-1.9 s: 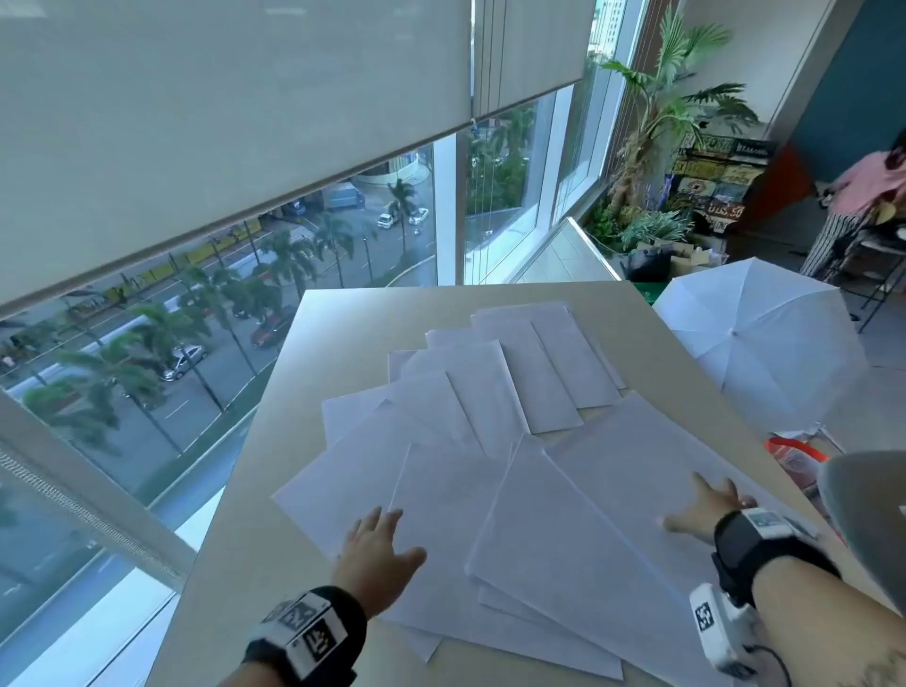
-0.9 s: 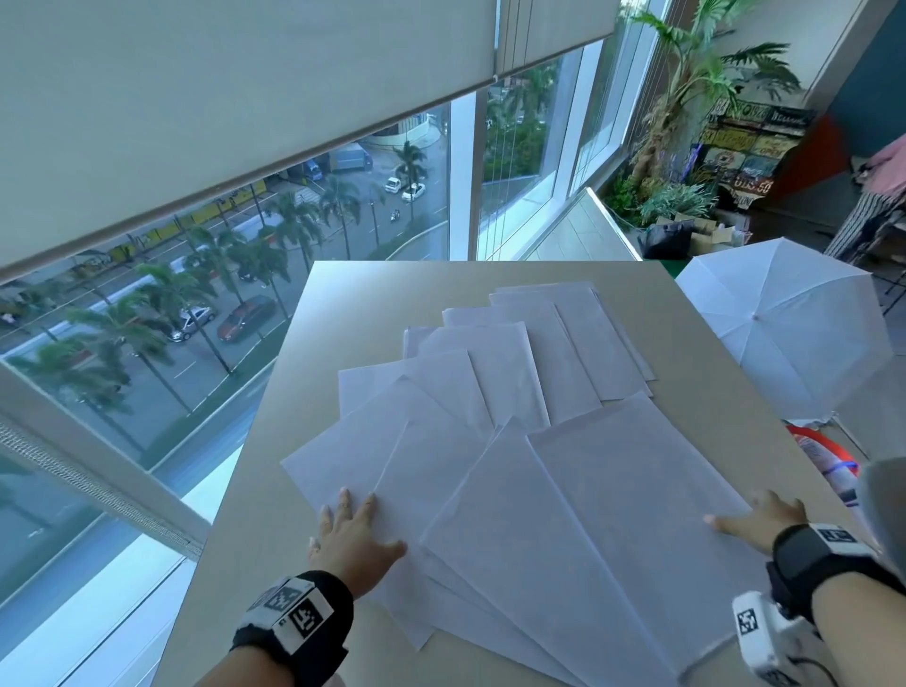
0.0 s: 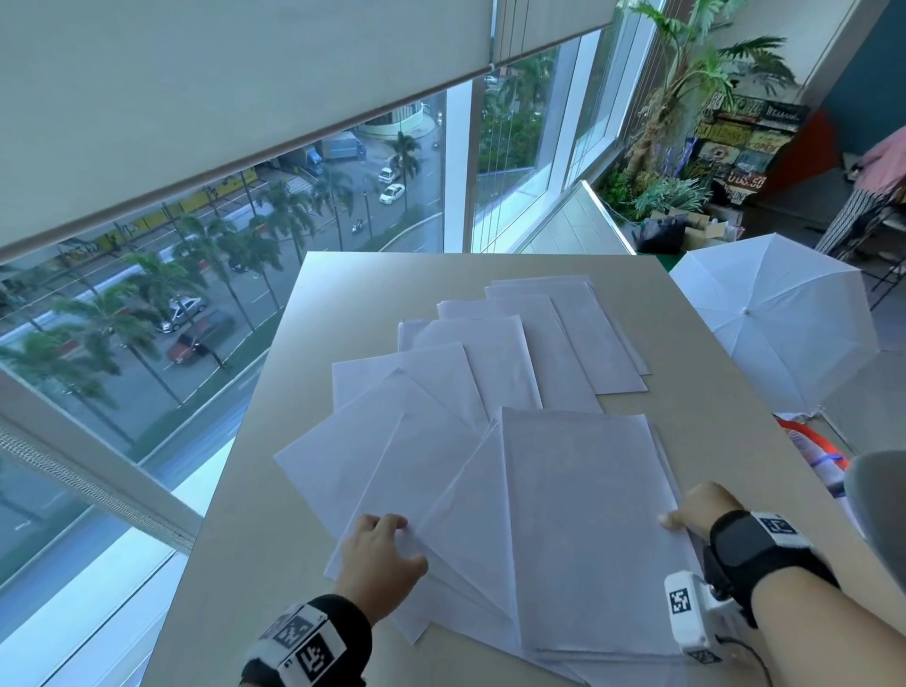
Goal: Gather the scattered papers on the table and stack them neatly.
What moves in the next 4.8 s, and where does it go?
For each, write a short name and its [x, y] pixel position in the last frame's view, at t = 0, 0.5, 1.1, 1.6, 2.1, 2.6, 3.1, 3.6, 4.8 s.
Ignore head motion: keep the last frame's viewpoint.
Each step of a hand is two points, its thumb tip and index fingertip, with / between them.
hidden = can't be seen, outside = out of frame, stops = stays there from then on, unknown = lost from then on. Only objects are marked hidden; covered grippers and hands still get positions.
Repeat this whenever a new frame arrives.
white paper sheets: [510, 479] [508, 481] [504, 481] [499, 484] [490, 486] [487, 484] [474, 486] [455, 479] [439, 427]
left hand: [422, 551]/[406, 516] [415, 555]/[407, 519] [416, 561]/[407, 516] [440, 598]/[398, 503] [418, 576]/[346, 497] [376, 539]/[316, 500] [349, 542]/[359, 523] [343, 507]/[357, 484] [355, 445]/[355, 430]
right hand: [658, 529]/[692, 525] [678, 530]/[693, 530] [635, 496]/[625, 472] [593, 497]/[623, 476] [574, 493]/[609, 470] [555, 505]/[580, 492] [563, 483]/[562, 482] [516, 459]/[522, 444] [506, 417]/[508, 399]

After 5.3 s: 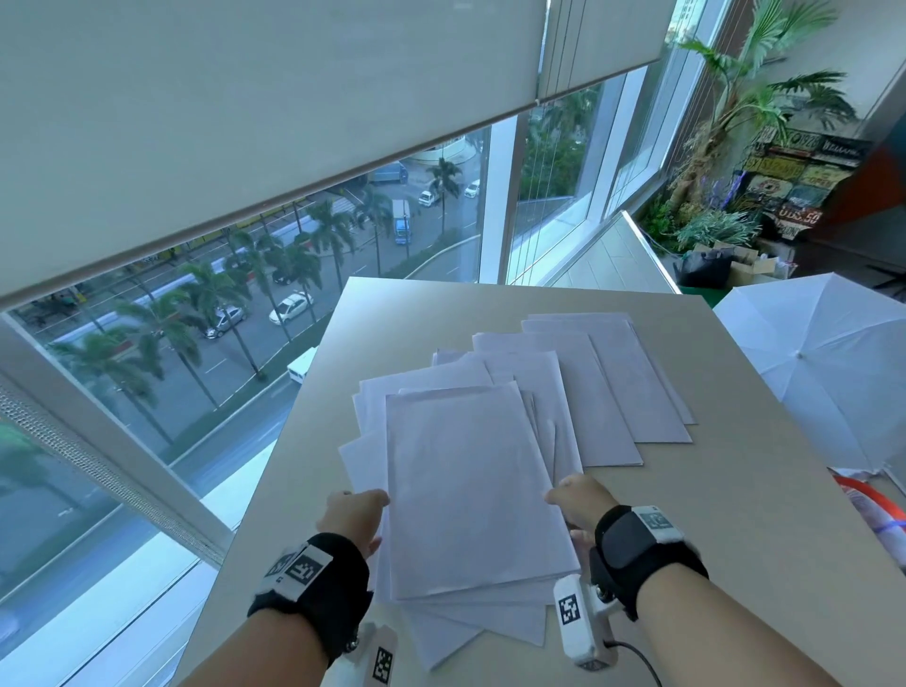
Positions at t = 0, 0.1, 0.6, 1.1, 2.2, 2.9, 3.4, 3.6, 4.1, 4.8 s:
white paper sheets: [474, 482] [475, 481] [472, 475] [493, 455] [519, 431] [523, 413] [511, 391] [497, 392] [453, 439] [452, 520]
left hand: [384, 499]/[362, 495] [389, 501]/[374, 501] [386, 518]/[390, 505] [415, 495]/[416, 482] [440, 447]/[445, 440] [474, 428]/[468, 422] [446, 410]/[447, 400] [430, 414]/[430, 404] [376, 473]/[377, 465] [371, 544]/[338, 526]
right hand: [550, 502]/[561, 504] [540, 502]/[544, 505] [551, 481]/[552, 467] [610, 451]/[637, 423] [651, 404]/[682, 409] [650, 391]/[653, 387] [634, 367]/[641, 358] [610, 377]/[610, 366] [555, 420]/[555, 403] [565, 483]/[579, 464]

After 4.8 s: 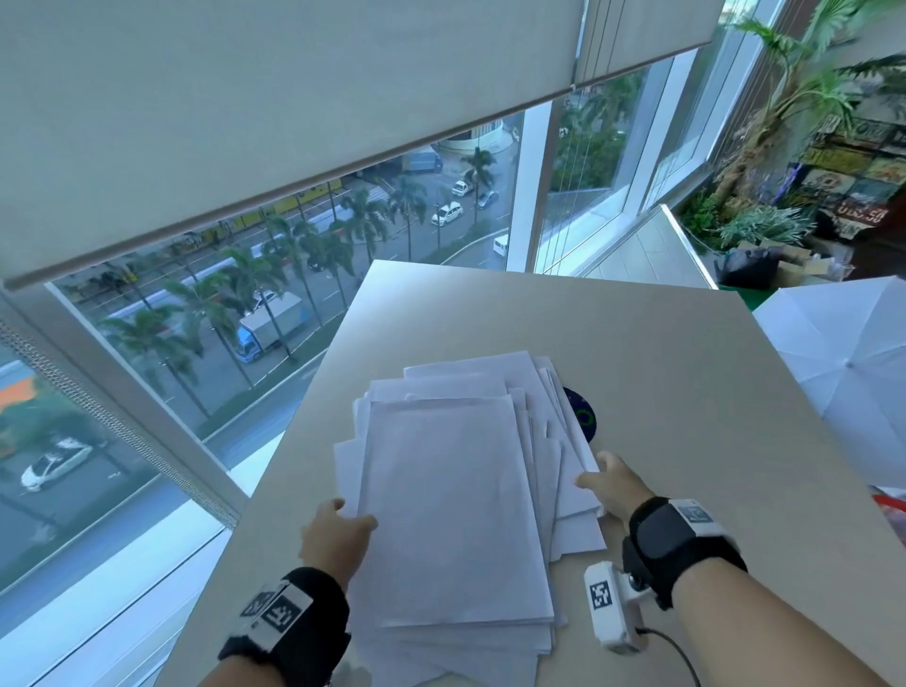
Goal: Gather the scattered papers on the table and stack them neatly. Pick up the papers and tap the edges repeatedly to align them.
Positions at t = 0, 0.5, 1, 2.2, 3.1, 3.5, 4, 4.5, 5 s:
white paper sheets: [456, 507] [472, 504] [480, 495] [474, 476] [478, 478] [479, 475] [478, 476] [464, 374] [484, 365]
left hand: [374, 523]/[345, 504] [401, 524]/[396, 522] [422, 514]/[410, 485] [420, 490]/[409, 485] [443, 487]/[429, 481] [445, 479]/[441, 472] [435, 495]/[443, 471] [414, 418]/[407, 405] [412, 399]/[409, 393]
right hand: [574, 478]/[591, 461] [565, 479]/[575, 459] [560, 486]/[562, 465] [535, 482]/[548, 474] [536, 476]/[570, 461] [533, 479]/[563, 462] [547, 483]/[555, 470] [540, 429]/[547, 406] [552, 407]/[567, 379]

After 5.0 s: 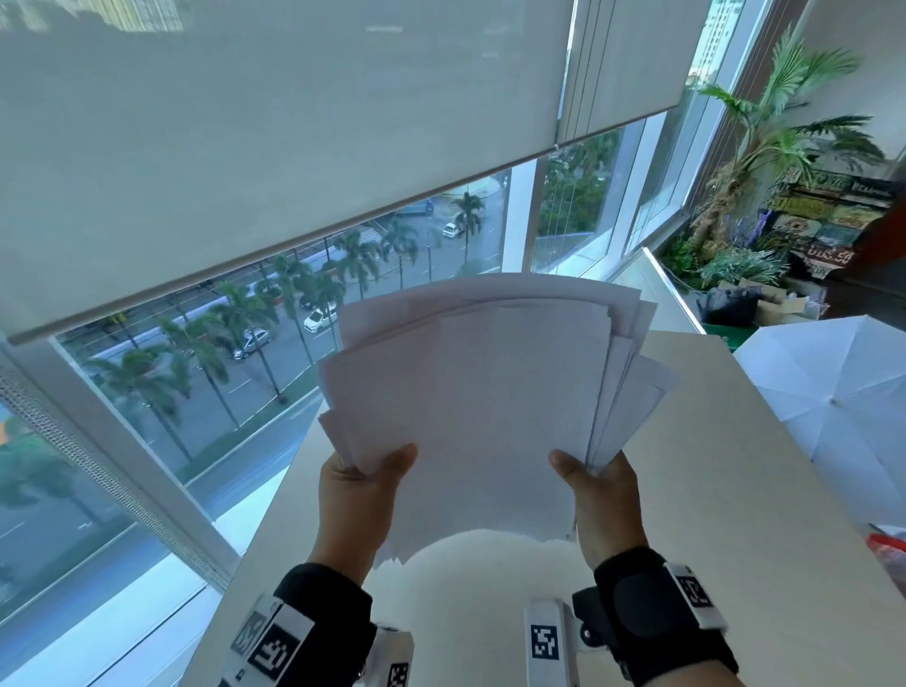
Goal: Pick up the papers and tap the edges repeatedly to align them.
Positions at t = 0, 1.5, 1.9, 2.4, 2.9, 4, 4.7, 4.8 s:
white paper sheets: [481, 418] [469, 449] [465, 466] [468, 475] [465, 467] [465, 486] [455, 490] [455, 491]
left hand: [412, 452]/[409, 447] [402, 480]/[397, 471] [409, 482]/[395, 455] [409, 480]/[397, 444] [411, 483]/[404, 450] [407, 495]/[406, 460] [408, 495]/[407, 471] [408, 494]/[407, 474]
right hand: [548, 458]/[561, 430] [550, 463]/[551, 450] [576, 428]/[556, 425] [614, 421]/[567, 407] [584, 430]/[569, 381] [556, 446]/[557, 347] [454, 441]/[471, 322] [457, 427]/[481, 303]

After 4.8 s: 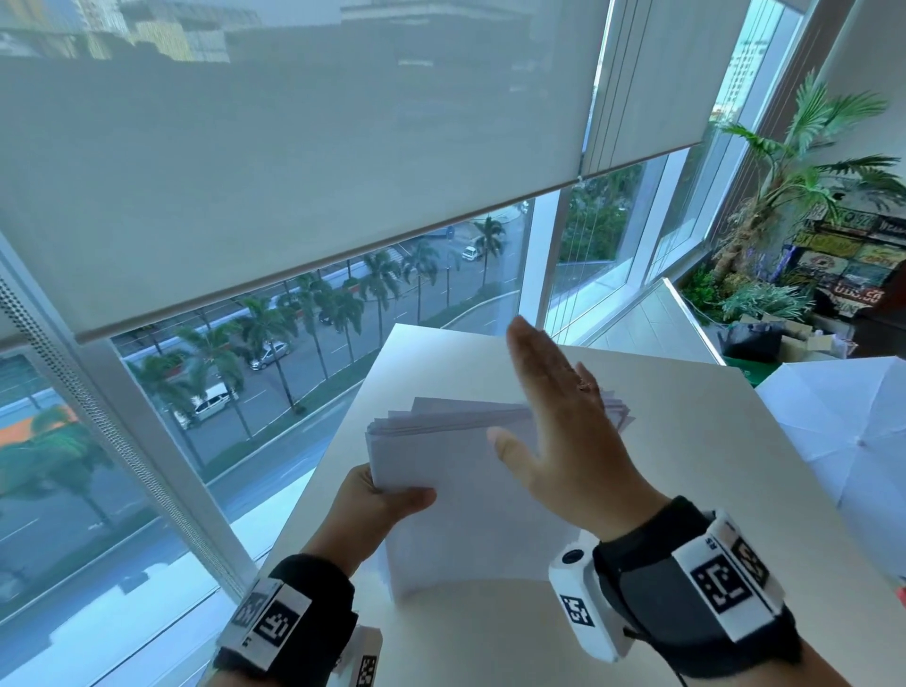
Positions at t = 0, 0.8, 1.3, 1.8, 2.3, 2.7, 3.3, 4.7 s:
white paper sheets: [478, 499] [471, 504] [480, 493] [485, 492] [482, 489] [479, 472] [481, 490] [479, 498]
left hand: [434, 498]/[434, 480] [436, 508]/[435, 485] [432, 504]/[433, 483] [432, 499]/[433, 476] [413, 452]/[388, 410] [395, 412]/[410, 393] [407, 422]/[417, 396] [408, 418]/[419, 424]
right hand: [488, 433]/[514, 322] [421, 458]/[410, 356] [549, 455]/[551, 364] [544, 472]/[555, 442] [551, 477]/[551, 446] [553, 446]/[553, 439] [554, 466]/[554, 446] [565, 506]/[545, 465]

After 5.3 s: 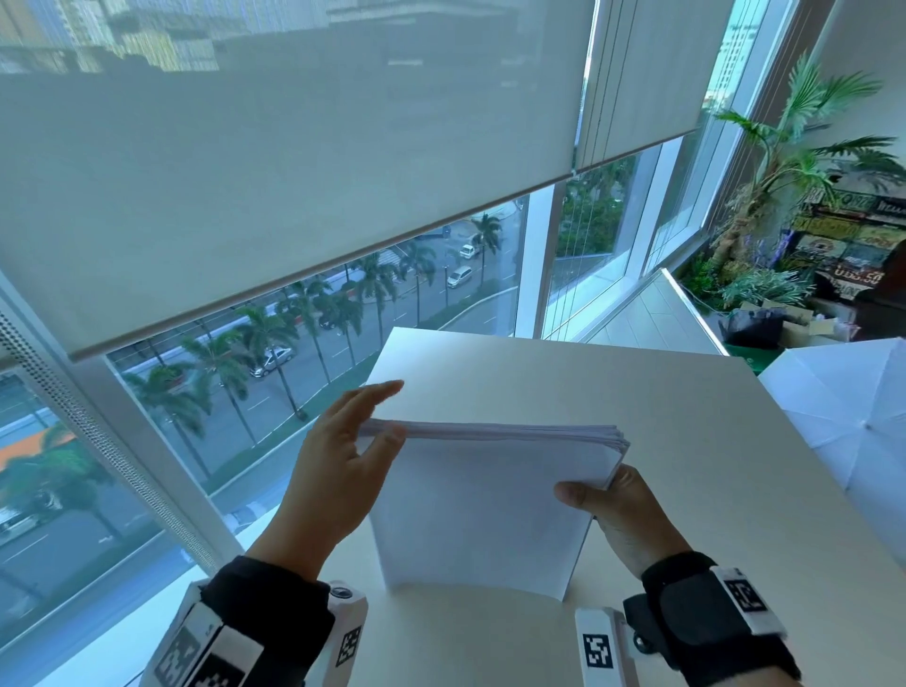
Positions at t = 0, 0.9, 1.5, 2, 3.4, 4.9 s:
white paper sheets: [484, 507] [495, 516] [494, 517] [468, 448] [466, 482] [480, 523]
left hand: [403, 433]/[421, 389] [494, 492]/[506, 421] [482, 480]/[499, 415] [394, 403]/[385, 377] [359, 473]/[368, 459] [401, 510]/[387, 483]
right hand: [568, 508]/[545, 466] [564, 514]/[544, 461] [565, 516]/[545, 463] [590, 482]/[607, 494] [591, 450]/[582, 447] [582, 501]/[589, 472]

